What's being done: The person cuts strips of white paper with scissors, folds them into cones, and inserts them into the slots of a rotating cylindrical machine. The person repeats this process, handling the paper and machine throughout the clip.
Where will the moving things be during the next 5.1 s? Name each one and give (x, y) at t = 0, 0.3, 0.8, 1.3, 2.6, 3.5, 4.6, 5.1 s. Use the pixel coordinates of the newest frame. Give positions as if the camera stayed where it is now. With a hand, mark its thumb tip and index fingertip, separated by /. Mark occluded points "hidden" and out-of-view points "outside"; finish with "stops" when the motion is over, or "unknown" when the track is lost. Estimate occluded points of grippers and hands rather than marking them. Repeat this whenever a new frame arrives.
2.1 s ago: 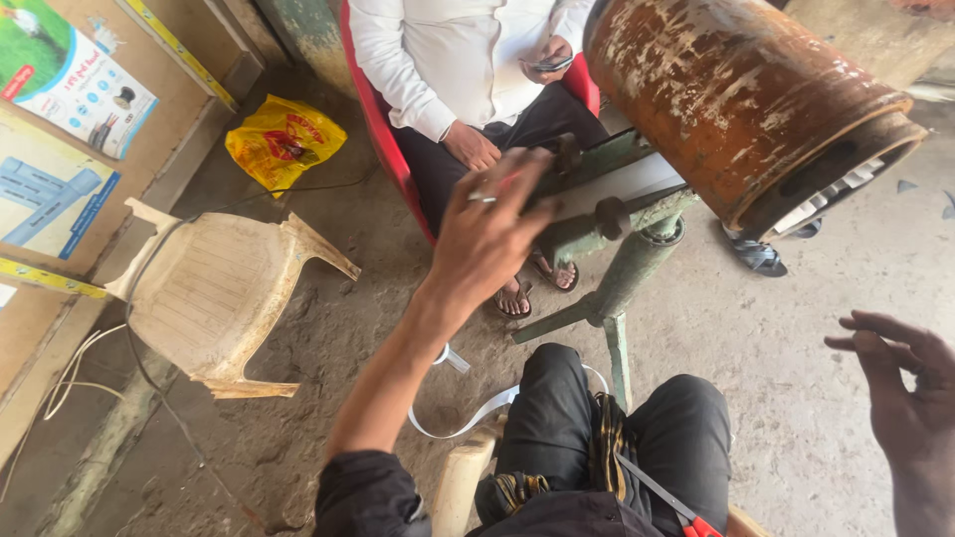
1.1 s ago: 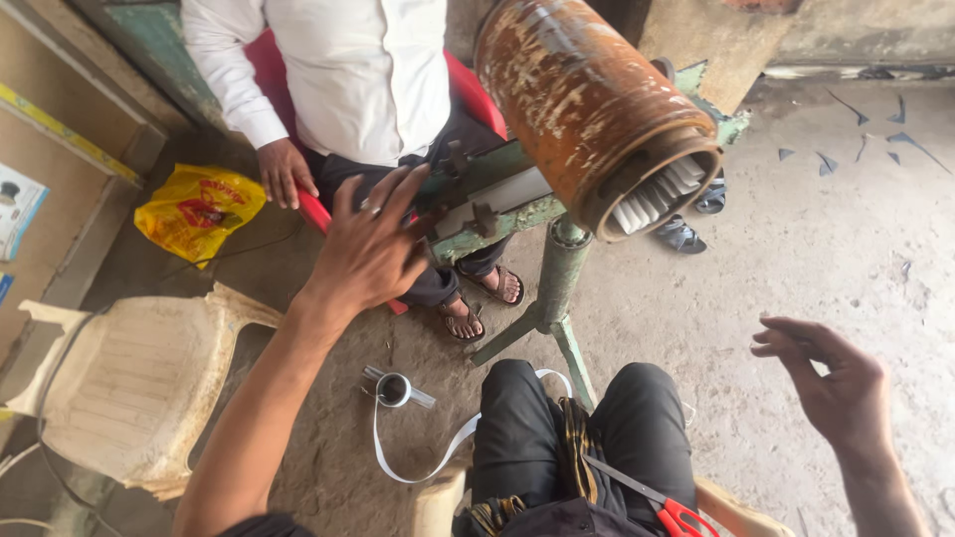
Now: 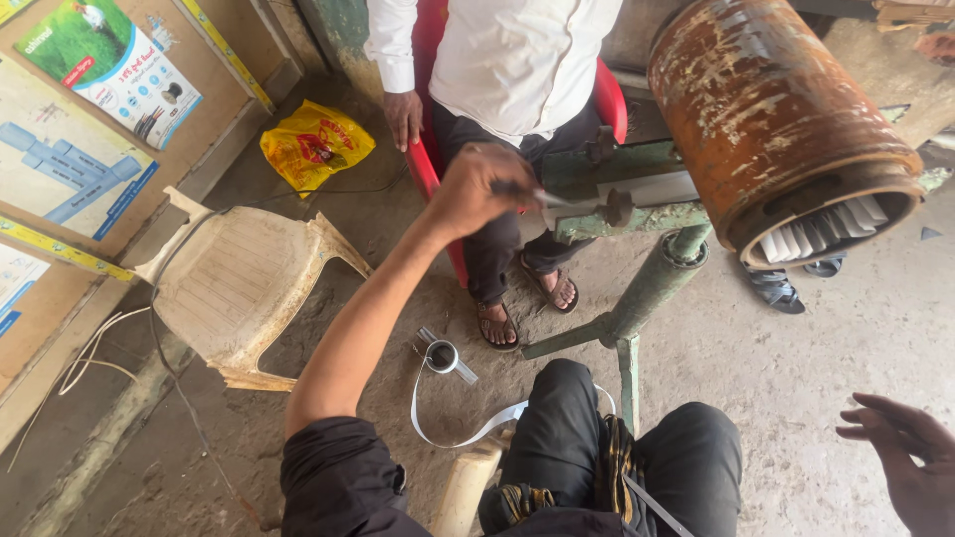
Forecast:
white paper strip: (585, 200) (554, 139) (738, 382) (745, 398) (733, 386) (726, 387) (773, 421) (810, 403)
left hand: (541, 200)/(534, 195) (492, 110)/(483, 101) (698, 332)/(684, 324) (663, 376)/(694, 337) (700, 389)/(691, 380) (699, 379)/(686, 375) (694, 398)/(701, 375) (711, 369)/(714, 358)
right hand: (867, 416)/(861, 406) (845, 426)/(844, 402) (697, 341)/(695, 307) (697, 376)/(713, 362) (726, 377)/(716, 366) (698, 394)/(715, 371) (694, 406)/(725, 385) (719, 389)/(735, 375)

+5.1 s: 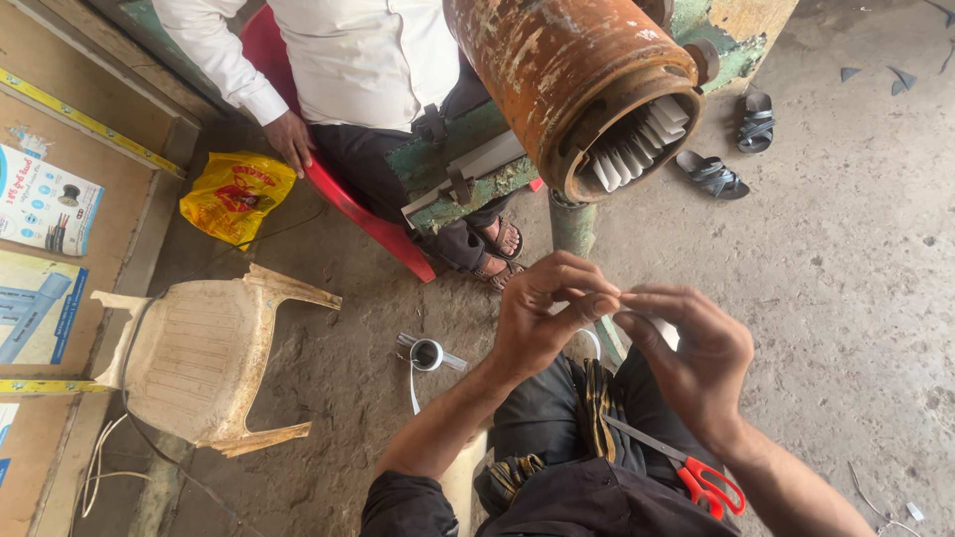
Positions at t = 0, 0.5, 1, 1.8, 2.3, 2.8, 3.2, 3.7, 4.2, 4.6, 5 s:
rusty cylindrical motor stator: (577, 82) (617, 72) (542, 41) (559, 35) (558, 35) (557, 29) (551, 37) (548, 54) (542, 56) (545, 53) (540, 60)
white paper strip: (654, 325) (676, 232) (803, 272) (792, 261) (767, 250) (718, 176) (630, 194) (642, 233) (627, 225) (703, 326) (711, 335)
left hand: (606, 306)/(606, 295) (620, 100)/(620, 7) (654, 71)/(667, 8) (635, 78)/(657, 28) (640, 84)/(661, 31) (638, 87)/(663, 25) (628, 94)/(651, 38) (576, 169)/(601, 125) (585, 181)/(619, 138) (581, 205)/(623, 121) (580, 215)/(636, 123)
right hand: (622, 320)/(632, 303) (627, 203)/(636, 188) (648, 174)/(652, 165) (639, 177)/(645, 166) (632, 181)/(633, 157) (627, 227)/(616, 169) (616, 207)/(620, 162) (649, 284)/(658, 230) (623, 256)/(658, 241) (625, 237)/(642, 241) (630, 242)/(648, 249)

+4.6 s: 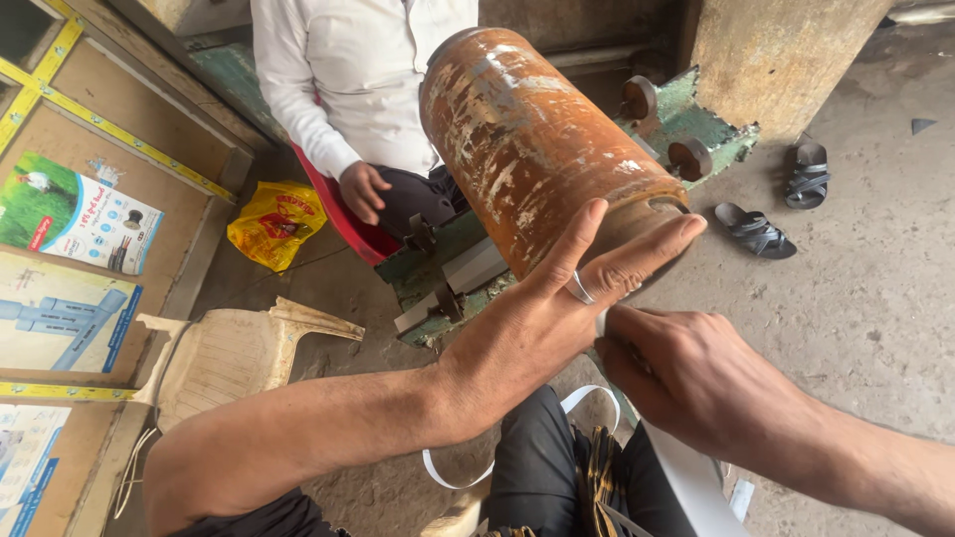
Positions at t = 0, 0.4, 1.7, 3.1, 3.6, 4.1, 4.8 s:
rusty cylindrical motor stator: (540, 149) (536, 157) (540, 151) (541, 167) stops
white paper strip: (686, 470) (696, 481) (622, 341) (656, 377) (623, 329) (615, 323) (615, 325)
left hand: (569, 308)/(614, 231) (567, 319)/(627, 234) (558, 319)/(576, 260) (604, 195)/(654, 157) (598, 194)/(649, 154) (604, 201)/(655, 159) (599, 205)/(654, 159)
right hand: (610, 353)/(629, 357) (614, 360)/(635, 367) (613, 367)/(638, 368) (737, 402)/(707, 406) (614, 384)/(665, 378) (614, 361)/(647, 374) (626, 374)/(646, 387)

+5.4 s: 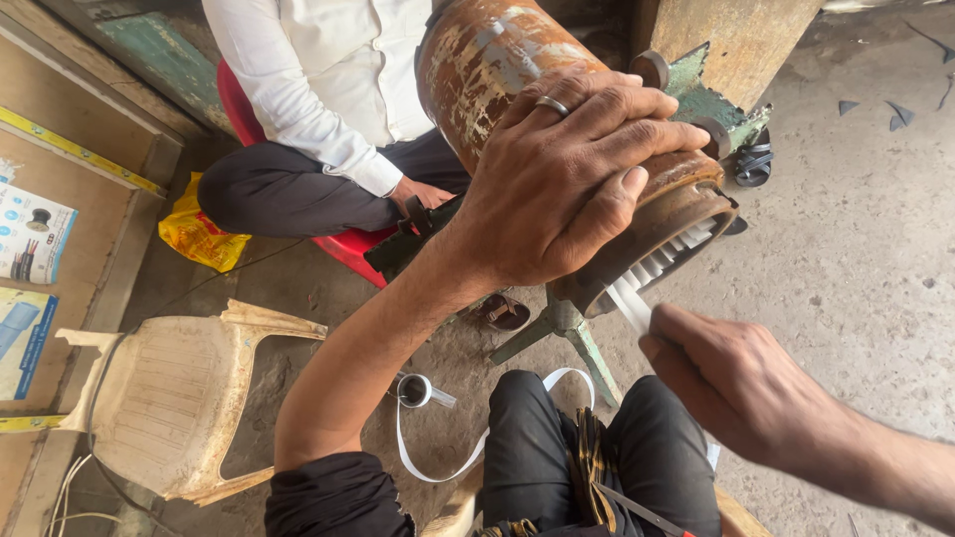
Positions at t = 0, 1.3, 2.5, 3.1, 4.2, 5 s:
rusty cylindrical motor stator: (564, 137) (560, 137) (564, 143) (563, 142) (594, 134) (590, 158)
white paper strip: (630, 307) (634, 307) (625, 295) (622, 291) (626, 281) hidden
left hand: (636, 178)/(689, 130) (625, 176)/(687, 128) (627, 181)/(689, 132) (625, 183)/(687, 132) (591, 154)/(637, 73) (507, 399)/(490, 375)
right hand: (651, 350)/(661, 352) (652, 349)/(658, 337) (637, 317)/(655, 311) (629, 312)/(649, 310) (677, 326)/(680, 325) (610, 448)/(607, 425)

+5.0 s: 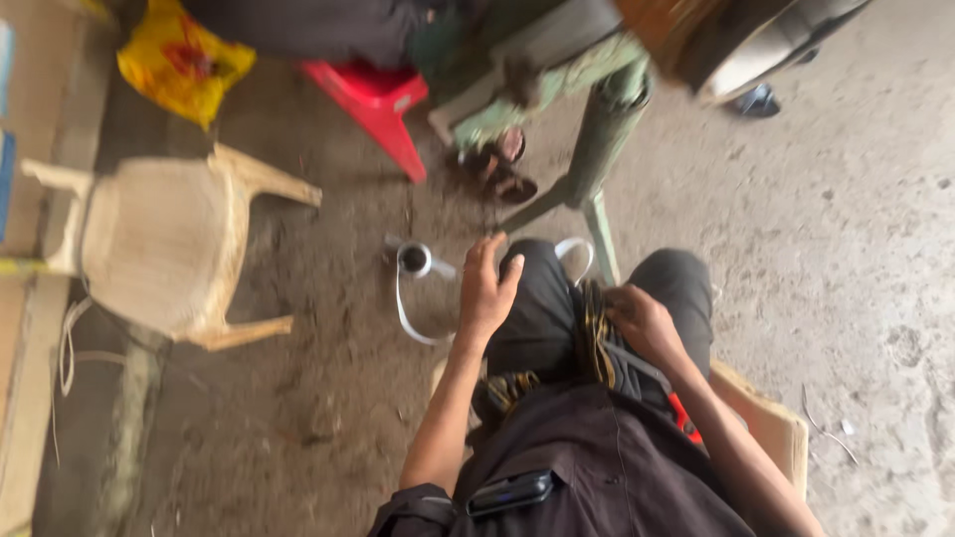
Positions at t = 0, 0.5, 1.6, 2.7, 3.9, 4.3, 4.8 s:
white paper strip: (567, 33) (567, 33) (454, 157) (583, 267) (647, 281) (699, 277) (754, 250)
left hand: (520, 259)/(503, 236) (468, 250)/(457, 227) (394, 196)/(394, 188) (572, 281)/(584, 222) (605, 264)/(613, 248) (653, 264)/(662, 250) (704, 217)/(714, 199)
right hand: (611, 313)/(611, 293) (621, 279)/(623, 255) (624, 284)/(619, 257) (589, 291)/(586, 252) (610, 277)/(625, 254) (661, 275)/(675, 257) (716, 251)/(748, 216)

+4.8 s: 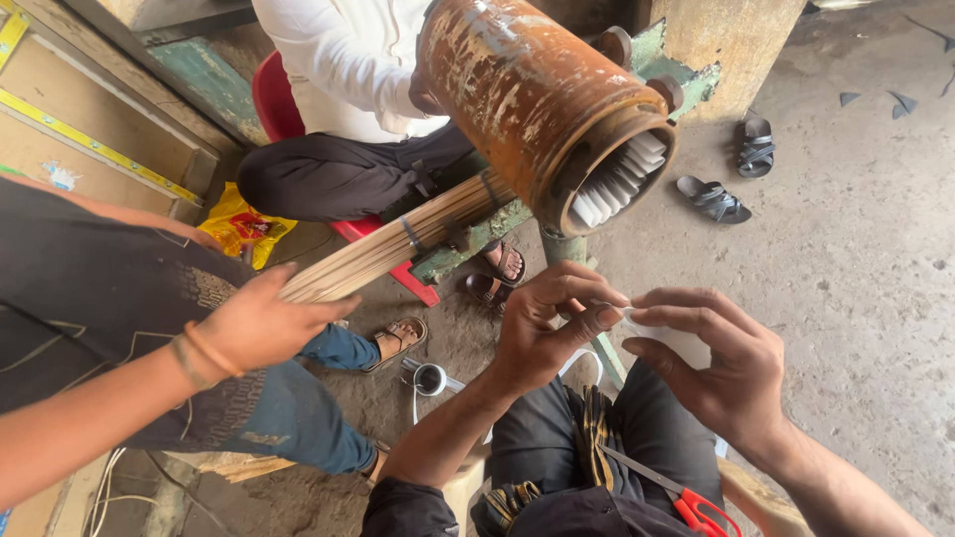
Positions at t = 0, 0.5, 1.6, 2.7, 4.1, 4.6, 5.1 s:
rusty cylindrical motor stator: (545, 107) (545, 107) hidden (552, 120) (559, 117) (565, 123) (557, 116)
white paper strip: (668, 340) (670, 334) (709, 243) (662, 230) (625, 258) (619, 266) (653, 349)
right hand: (630, 343)/(645, 313) (623, 314)/(635, 297) (793, 196)/(759, 198) (646, 205)/(666, 167) (598, 244)/(643, 198) (606, 234)/(653, 182) (681, 293)/(695, 254)

